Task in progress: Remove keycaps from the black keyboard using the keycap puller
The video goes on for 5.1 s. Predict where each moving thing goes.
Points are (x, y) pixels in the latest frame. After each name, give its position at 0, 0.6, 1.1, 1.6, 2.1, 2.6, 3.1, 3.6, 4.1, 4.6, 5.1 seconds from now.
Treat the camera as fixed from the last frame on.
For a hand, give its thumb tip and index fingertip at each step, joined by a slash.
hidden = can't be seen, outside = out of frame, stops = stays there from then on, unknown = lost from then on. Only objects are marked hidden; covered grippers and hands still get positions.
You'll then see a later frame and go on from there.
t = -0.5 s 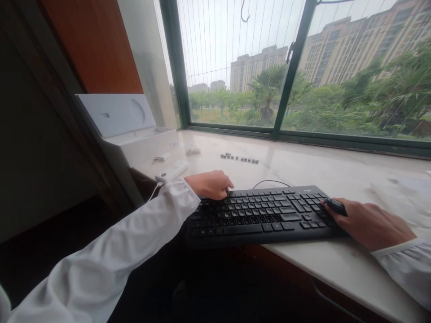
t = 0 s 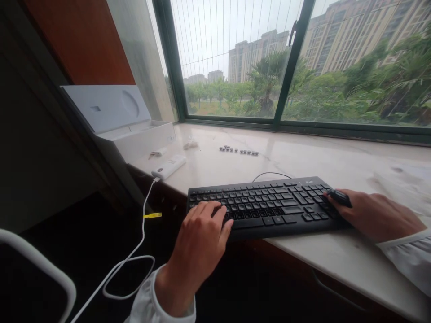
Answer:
black keyboard: (263, 205) (265, 205) (265, 200) (249, 202) (249, 202) (251, 205) (252, 207) (257, 207) stops
black keycap puller: (339, 198) (340, 197) (341, 197) (294, 183) (234, 180) (232, 181) (230, 182) (230, 185) stops
left hand: (230, 218)/(229, 209) (226, 214)/(230, 205) (228, 204)/(228, 203) (220, 248)/(224, 250) (196, 220)/(179, 205) (202, 216)/(190, 202) (199, 215)/(187, 202) stops

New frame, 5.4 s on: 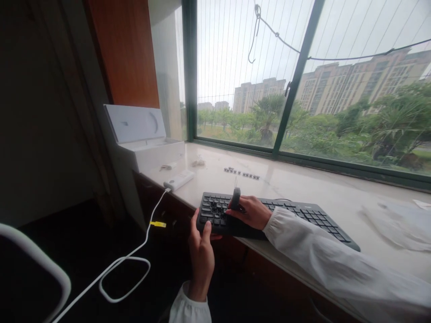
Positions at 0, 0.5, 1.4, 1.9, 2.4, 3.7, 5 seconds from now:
left hand: (207, 221)/(200, 210) (199, 188)/(202, 187) (207, 188)/(210, 190) stops

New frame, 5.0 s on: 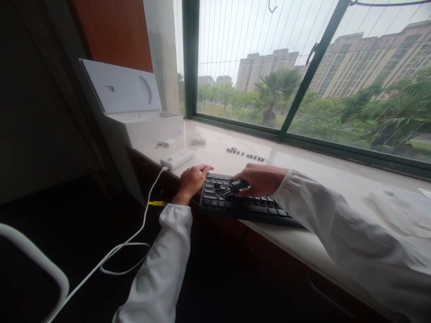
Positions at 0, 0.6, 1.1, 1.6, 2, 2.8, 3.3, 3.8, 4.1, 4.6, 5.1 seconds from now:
black keycap puller: (239, 186) (233, 184) (231, 189) (232, 190) (236, 184) (234, 189) (237, 184) stops
left hand: (209, 168)/(212, 170) (209, 167)/(213, 169) (212, 214)/(213, 170) (207, 220)/(213, 171) (207, 220)/(213, 170) (206, 223)/(213, 171) (202, 226)/(210, 170) (208, 220)/(212, 173) (207, 220)/(211, 173) unknown

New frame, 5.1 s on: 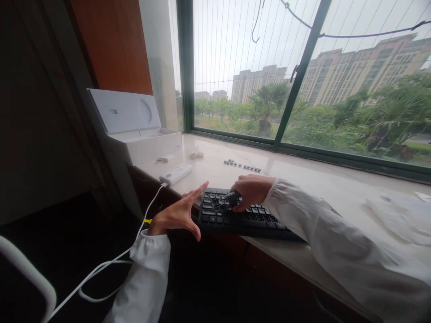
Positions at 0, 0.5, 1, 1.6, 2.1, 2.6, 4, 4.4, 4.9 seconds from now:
black keycap puller: (233, 197) (231, 201) (235, 197) (233, 200) (237, 201) (237, 201) (234, 212) (233, 207) (235, 215)
right hand: (236, 213)/(240, 199) (236, 216)/(240, 202) (238, 210)/(240, 200) (237, 208)/(243, 200) (240, 210)/(246, 206) (241, 209)/(246, 205) (246, 206)/(243, 205) (243, 209)/(244, 206) (248, 210)/(244, 207)

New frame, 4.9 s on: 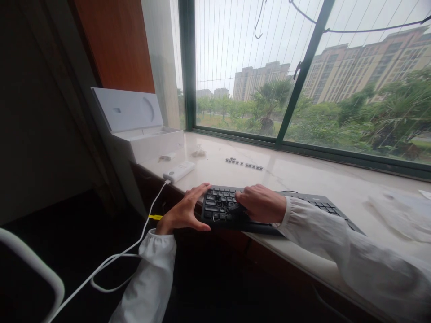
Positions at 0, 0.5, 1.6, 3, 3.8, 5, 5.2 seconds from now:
black keycap puller: (236, 212) (235, 212) (242, 195) (235, 209) (234, 206) (234, 202) (234, 206)
right hand: (249, 207)/(245, 204) (249, 207)/(244, 203) (239, 203)/(247, 204) (250, 205)/(247, 207) (248, 205)/(245, 206) (242, 205)/(245, 203) (246, 206)/(244, 204)

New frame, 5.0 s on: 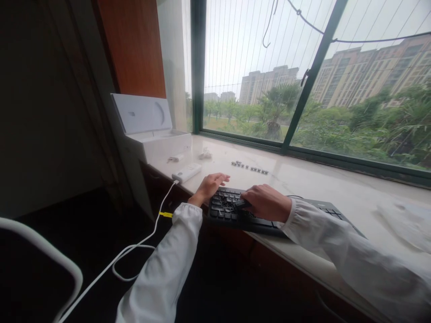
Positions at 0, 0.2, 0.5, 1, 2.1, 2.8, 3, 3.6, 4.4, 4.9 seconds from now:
left hand: (226, 177)/(231, 179) (229, 179)/(231, 188) stops
right hand: (247, 206)/(250, 206) (251, 208)/(249, 206) (250, 208)/(248, 206) (253, 210)/(248, 207) (244, 207)/(249, 206) (246, 209)/(249, 207) (246, 208)/(250, 208) (255, 207)/(251, 207) (253, 208)/(242, 197) (252, 208)/(242, 202)

